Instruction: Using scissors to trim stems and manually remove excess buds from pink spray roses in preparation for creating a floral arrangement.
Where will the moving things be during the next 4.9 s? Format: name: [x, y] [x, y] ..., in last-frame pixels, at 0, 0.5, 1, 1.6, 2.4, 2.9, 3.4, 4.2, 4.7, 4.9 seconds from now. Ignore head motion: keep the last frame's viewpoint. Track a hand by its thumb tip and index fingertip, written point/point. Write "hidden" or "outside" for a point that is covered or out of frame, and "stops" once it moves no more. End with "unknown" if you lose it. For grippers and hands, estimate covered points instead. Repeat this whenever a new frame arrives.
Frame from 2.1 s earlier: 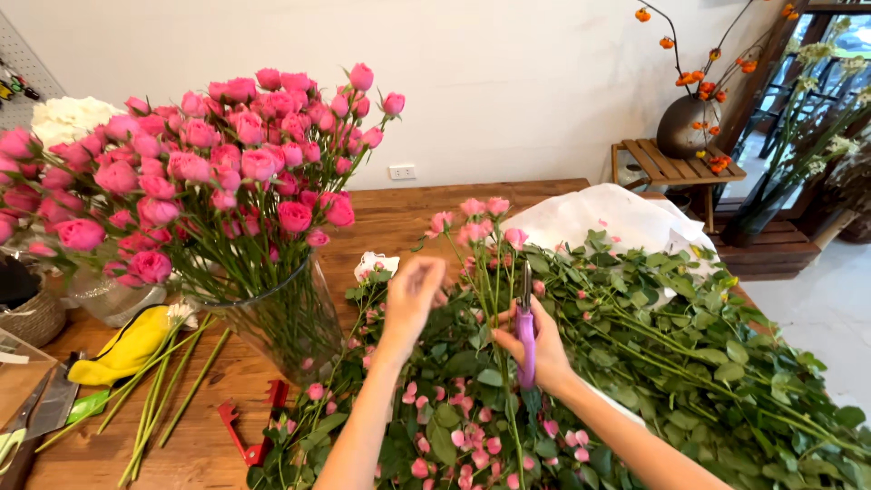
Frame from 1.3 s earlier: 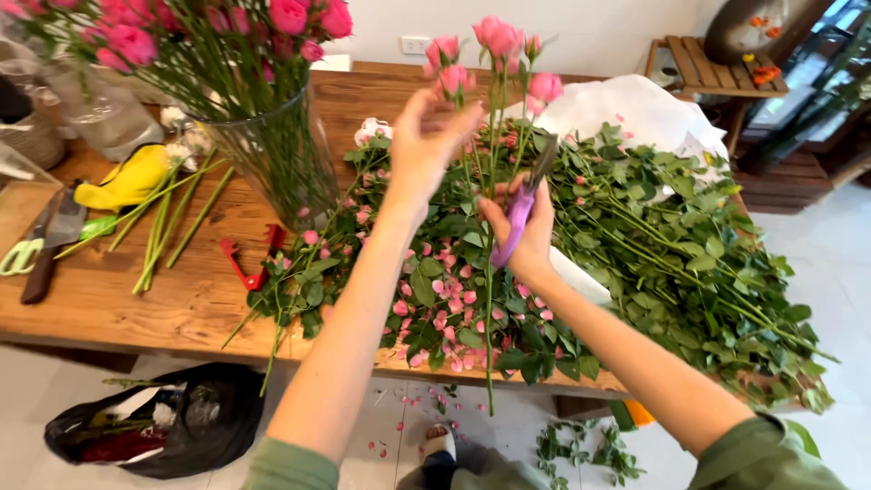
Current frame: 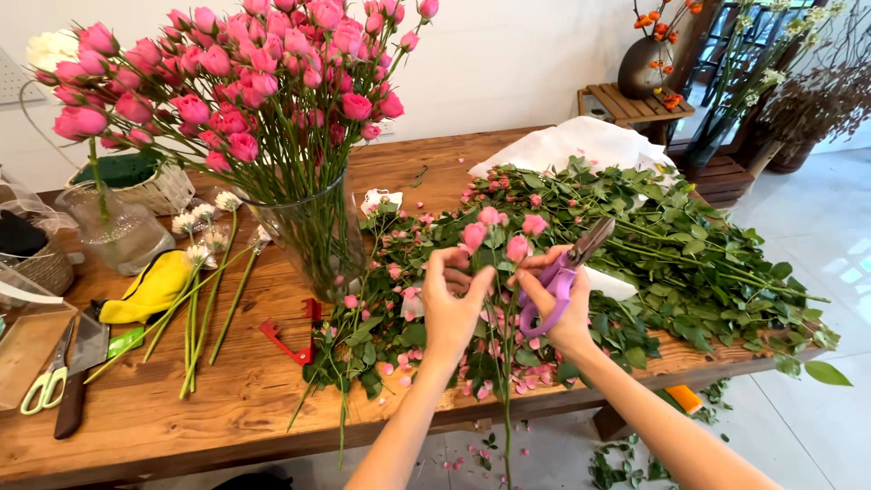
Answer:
purple-handled scissors: [561, 275] [555, 262] [568, 269] [572, 271] [571, 281] [573, 267] [569, 260] [556, 254] [562, 245] [569, 244]
pink spray rose stem: [501, 313] [511, 301] [538, 294] [529, 301] [538, 305] [527, 304] [517, 308] [514, 299] stops
left hand: [493, 270]/[466, 254] [520, 258]/[514, 261] [543, 254]/[520, 260] [511, 261]/[509, 245] [498, 237]/[492, 244] [504, 245]/[501, 235] [515, 255]/[519, 245] [481, 230]/[488, 217] [526, 247]/[522, 252] [505, 233]/[502, 235]
right hand: [518, 272]/[542, 261] [516, 261]/[539, 252] [526, 266]/[552, 258] [527, 266]/[551, 258] [528, 281]/[552, 271] [532, 272]/[552, 261] [528, 265]/[546, 255] [515, 266]/[537, 253] [523, 253]/[542, 244] [524, 256]/[549, 243]

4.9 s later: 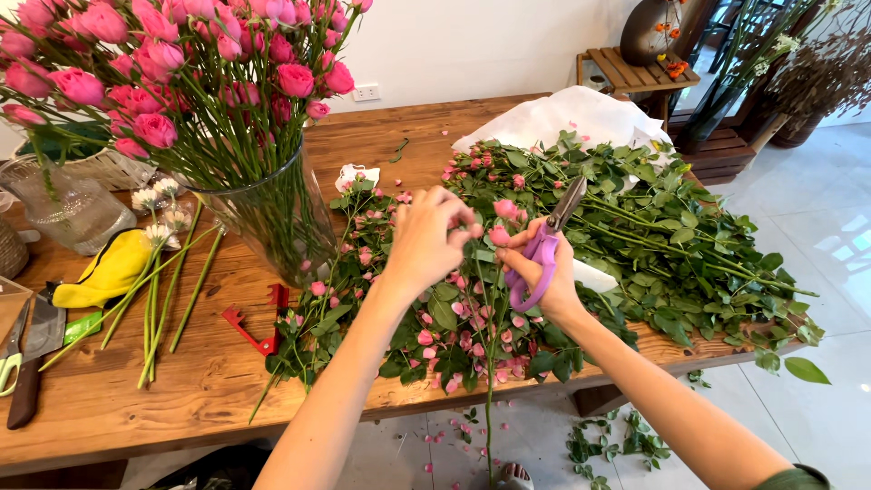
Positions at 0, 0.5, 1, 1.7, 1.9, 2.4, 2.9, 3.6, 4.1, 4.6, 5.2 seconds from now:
purple-handled scissors: [546, 242] [548, 245] [554, 246] [628, 185] [544, 242] [522, 217] [536, 223] [531, 222] [529, 223] [524, 215] [522, 222]
pink spray rose stem: [490, 299] [487, 297] [486, 296] [488, 308] [498, 322] [471, 309] [482, 304] [467, 305] [477, 302] [489, 286] [480, 289]
left hand: [475, 230]/[473, 232] [497, 241]/[489, 241] [424, 232]/[408, 196] [481, 250]/[493, 235] [487, 262]/[499, 245] [469, 238]/[472, 223] [451, 214]/[456, 209] [477, 232]/[470, 227] [431, 238]/[424, 237] [485, 224]/[492, 208] [476, 232]/[469, 227]
right hand: [497, 253]/[524, 240] [500, 254]/[525, 242] [506, 255]/[534, 242] [578, 191]/[594, 188] [504, 242]/[513, 239] [467, 249]/[490, 227] [483, 245]/[507, 230] [474, 234]/[503, 220] [484, 238]/[505, 221] [476, 231]/[501, 215] [477, 232]/[502, 218]

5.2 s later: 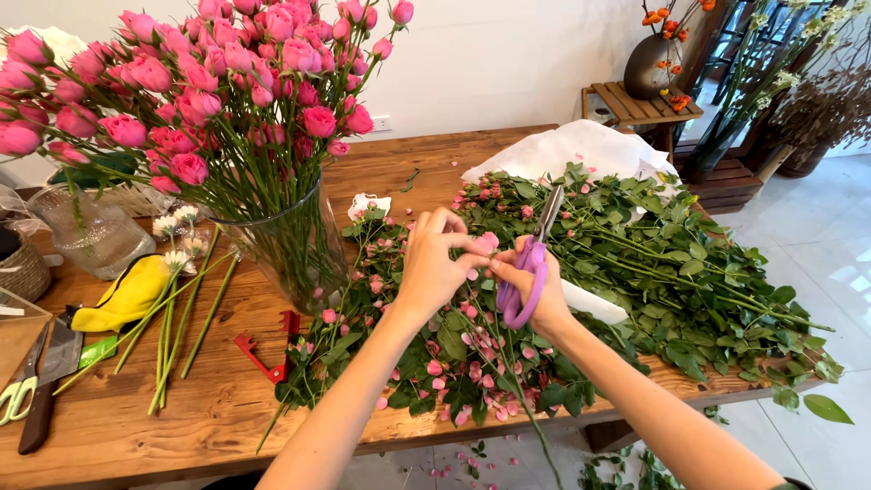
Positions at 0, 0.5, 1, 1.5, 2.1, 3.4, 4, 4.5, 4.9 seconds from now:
purple-handled scissors: [532, 255] [530, 265] [549, 257] [559, 265] [554, 259] [567, 249] [583, 247] [583, 238] [630, 232]
pink spray rose stem: [490, 320] [485, 327] [488, 320] [507, 334] [506, 328] [523, 315] [518, 318] [505, 309] [471, 292]
left hand: [486, 263]/[480, 259] [486, 269]/[474, 270] [450, 222]/[437, 237] [485, 277]/[480, 262] [510, 276]/[501, 260] [501, 244]/[471, 249] [472, 266]/[474, 242] [481, 266]/[478, 251] [485, 244]/[473, 232]
right hand: [488, 263]/[512, 250] [487, 265]/[510, 256] [512, 257]/[529, 250] [526, 272]/[536, 258] [512, 283]/[531, 263] [523, 266]/[541, 250] [536, 259]/[556, 241] [549, 258]/[553, 240] [579, 223]/[596, 227]

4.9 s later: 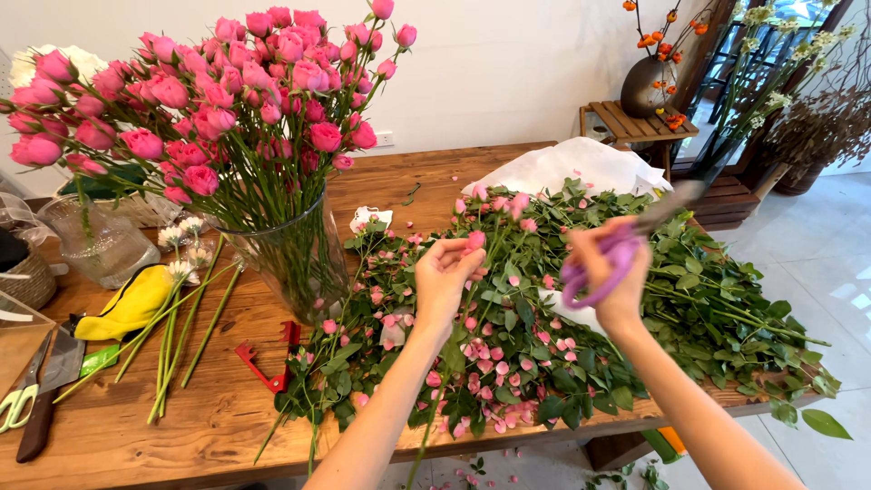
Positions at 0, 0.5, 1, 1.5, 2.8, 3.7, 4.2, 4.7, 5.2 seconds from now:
purple-handled scissors: [623, 242] [548, 261] [548, 266] [521, 262] [542, 265] [539, 260] [543, 257] [514, 303] [546, 274]
pink spray rose stem: [470, 299] [483, 303] [496, 306] [491, 308] [484, 305] [496, 302] [490, 302] [479, 319] [458, 322]
left hand: [483, 253]/[472, 242] [502, 269]/[495, 258] [454, 259]/[452, 244] [499, 260]/[492, 262] [473, 246]/[470, 260] [502, 272]/[480, 262] [500, 282]/[483, 292] [478, 295]/[492, 277] [470, 283]/[481, 290]
right hand: [574, 233]/[590, 237] [504, 272]/[526, 259] [507, 276]/[530, 263] [487, 275]/[503, 259] [497, 281]/[519, 265] [497, 273]/[519, 258] [501, 270]/[522, 256] [474, 311]/[488, 300] [505, 277]/[529, 272]

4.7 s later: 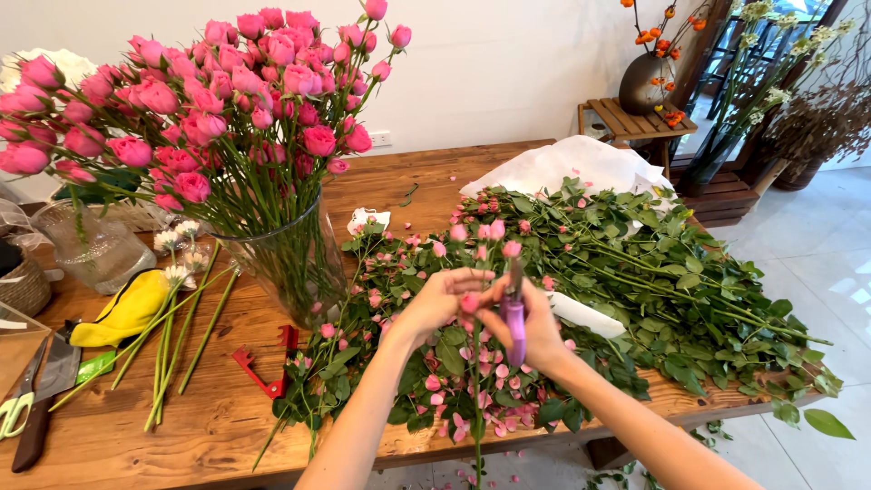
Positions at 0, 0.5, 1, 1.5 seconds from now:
purple-handled scissors: [513, 308] [546, 277] [543, 271] [553, 275]
pink spray rose stem: [478, 324] [457, 327] [472, 305] [481, 323]
left hand: [476, 299]/[490, 281] [468, 287]/[480, 294] [464, 233]/[436, 215] [495, 275]/[495, 267]
right hand: [472, 316]/[486, 305] [504, 280]/[528, 275] [500, 278]/[517, 271] [506, 279]/[527, 270]

